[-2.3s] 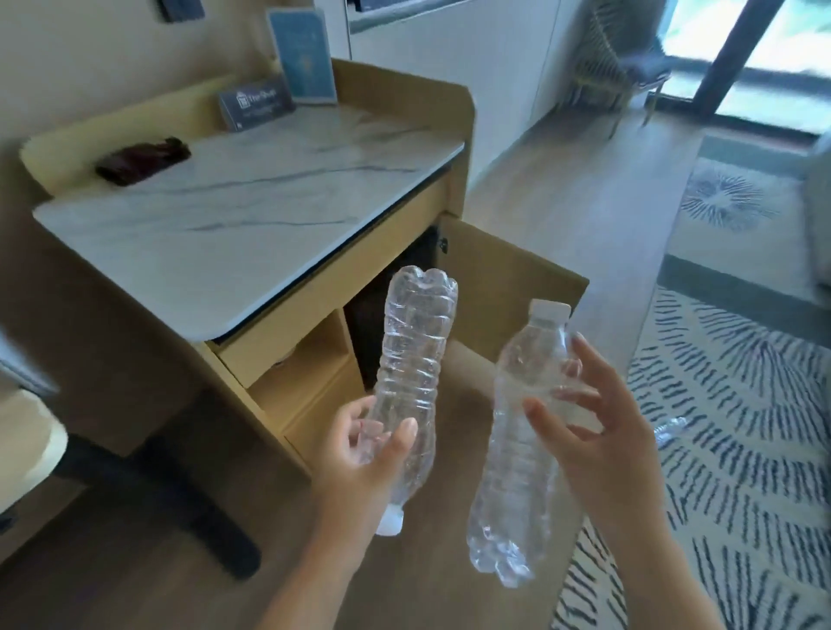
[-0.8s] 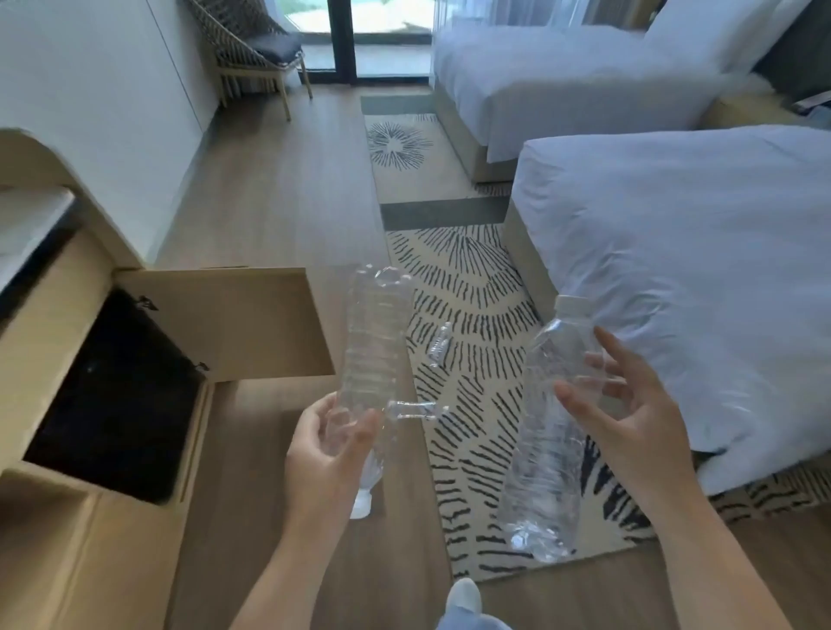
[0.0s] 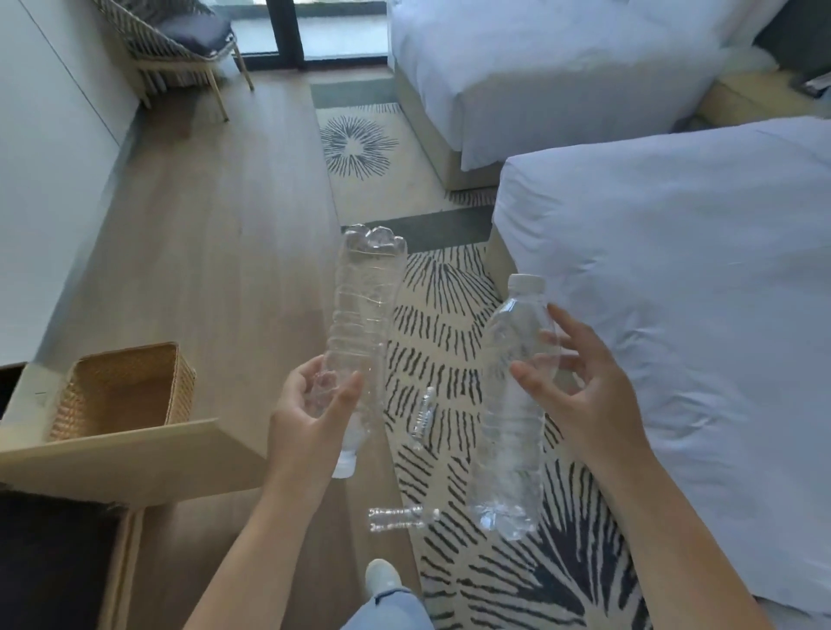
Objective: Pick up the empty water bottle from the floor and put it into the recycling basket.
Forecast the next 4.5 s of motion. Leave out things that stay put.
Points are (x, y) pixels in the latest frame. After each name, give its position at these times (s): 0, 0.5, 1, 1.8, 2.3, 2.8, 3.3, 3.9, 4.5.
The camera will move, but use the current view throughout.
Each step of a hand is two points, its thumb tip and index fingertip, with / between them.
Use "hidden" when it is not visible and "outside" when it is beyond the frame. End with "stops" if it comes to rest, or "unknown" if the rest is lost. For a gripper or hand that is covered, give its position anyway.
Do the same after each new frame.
clear empty plastic water bottle: (358, 344) (408, 199) (416, 102) (193, 49) (85, 99) (9, 160) outside (28, 361) (113, 398)
clear empty plastic water bottle: (514, 409) (506, 237) (475, 141) (251, 69) (138, 85) (46, 122) outside (72, 317) (127, 367)
left hand: (362, 376)/(332, 356) (418, 206)/(391, 213) (430, 111)/(398, 115) (204, 57)/(184, 66) (96, 86)/(79, 114) (21, 141)/(7, 172) outside (20, 348)/(38, 374) (115, 390)/(115, 410)
right hand: (516, 367)/(550, 298) (504, 197)/(526, 158) (468, 112)/(475, 79) (236, 49)/(233, 16) (121, 84)/(94, 46) (18, 121)/outside outside (41, 321)/(23, 321) (108, 368)/(94, 365)

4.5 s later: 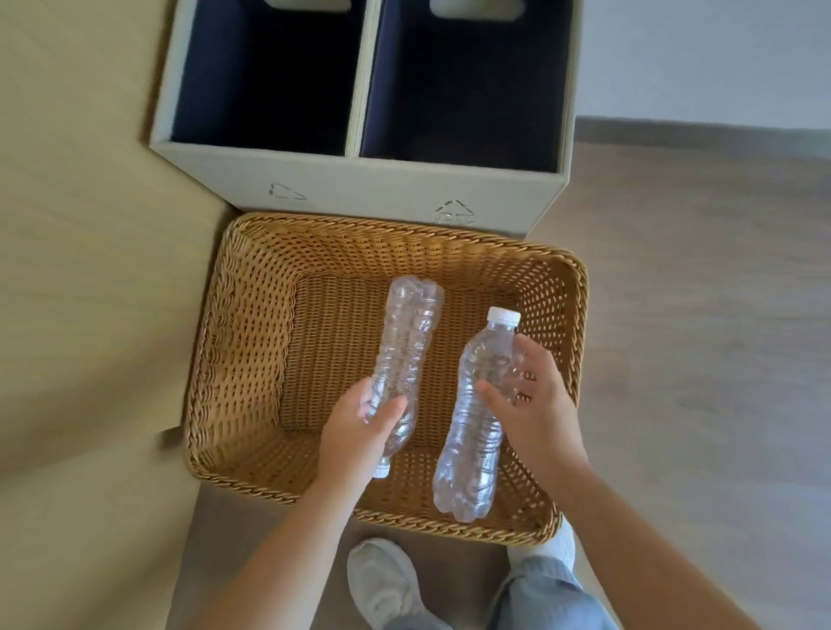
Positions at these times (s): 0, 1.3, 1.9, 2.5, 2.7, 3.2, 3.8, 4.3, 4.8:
clear empty plastic water bottle: (399, 372) (414, 363) (398, 343) stops
clear empty plastic water bottle: (478, 418) (467, 393) stops
left hand: (405, 391)/(371, 368) (406, 399)/(385, 379) (392, 392)/(379, 343) unknown
right hand: (478, 381)/(514, 331) (478, 398)/(504, 348) (525, 374)/(543, 313) unknown

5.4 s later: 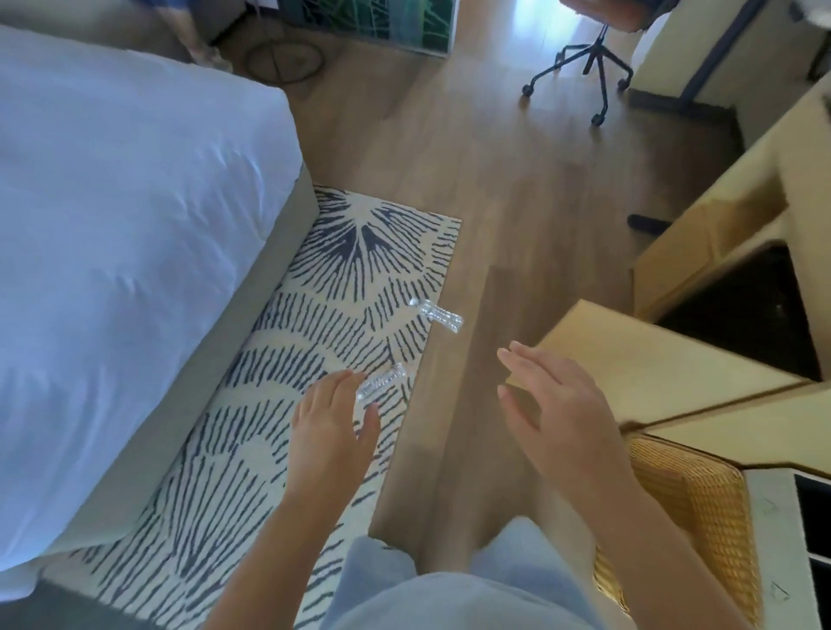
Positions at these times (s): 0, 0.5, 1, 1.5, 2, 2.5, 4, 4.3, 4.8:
clear empty plastic water bottle: (378, 384) (378, 384) (378, 384) (378, 384) (375, 384) (374, 382) (421, 255) (461, 214) (460, 187)
clear empty plastic water bottle: (438, 314) (438, 314) (438, 314) (438, 314) (434, 313) (439, 316) (465, 188) (505, 157) (536, 172)
left hand: (370, 403)/(359, 382) (374, 300)/(360, 300) (387, 296)/(377, 301) (391, 359)/(380, 354) (392, 378)/(379, 366) (391, 371)/(374, 361) (419, 220)/(411, 239) (469, 169)/(447, 199) (482, 121)/(448, 157)
right hand: (504, 386)/(504, 353) (461, 265)/(454, 254) (437, 268)/(434, 261) (437, 326)/(434, 315) (439, 326)/(439, 315) (438, 330)/(442, 311) (464, 203)/(478, 174) (513, 179)/(531, 134) (534, 188)/(564, 147)

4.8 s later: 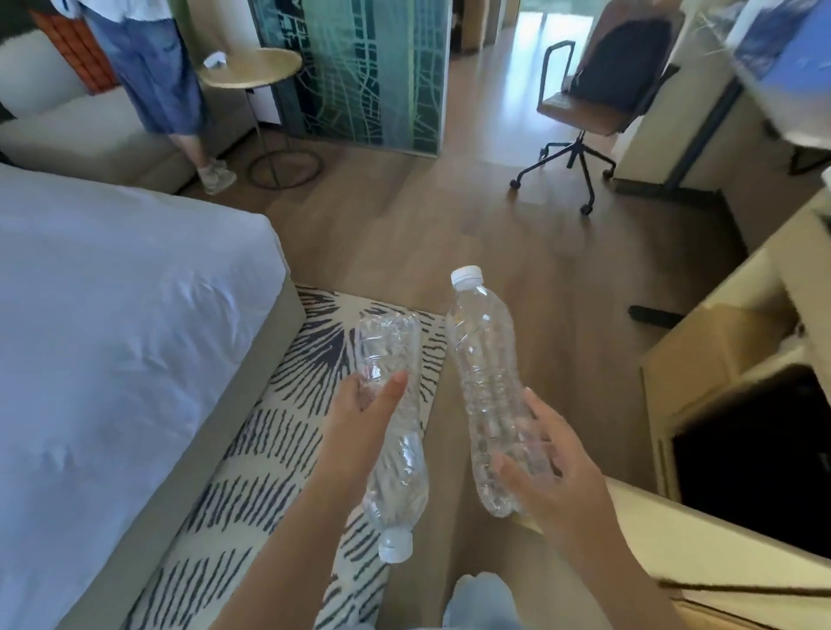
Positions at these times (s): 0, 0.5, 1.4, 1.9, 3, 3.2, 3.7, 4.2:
clear empty plastic water bottle: (392, 431) (385, 507) hidden outside outside outside outside outside
clear empty plastic water bottle: (493, 392) (505, 496) hidden hidden outside outside outside outside
left hand: (408, 371)/(387, 369) (418, 447)/(413, 432) unknown
right hand: (481, 457)/(520, 389) (483, 572)/(552, 520) unknown

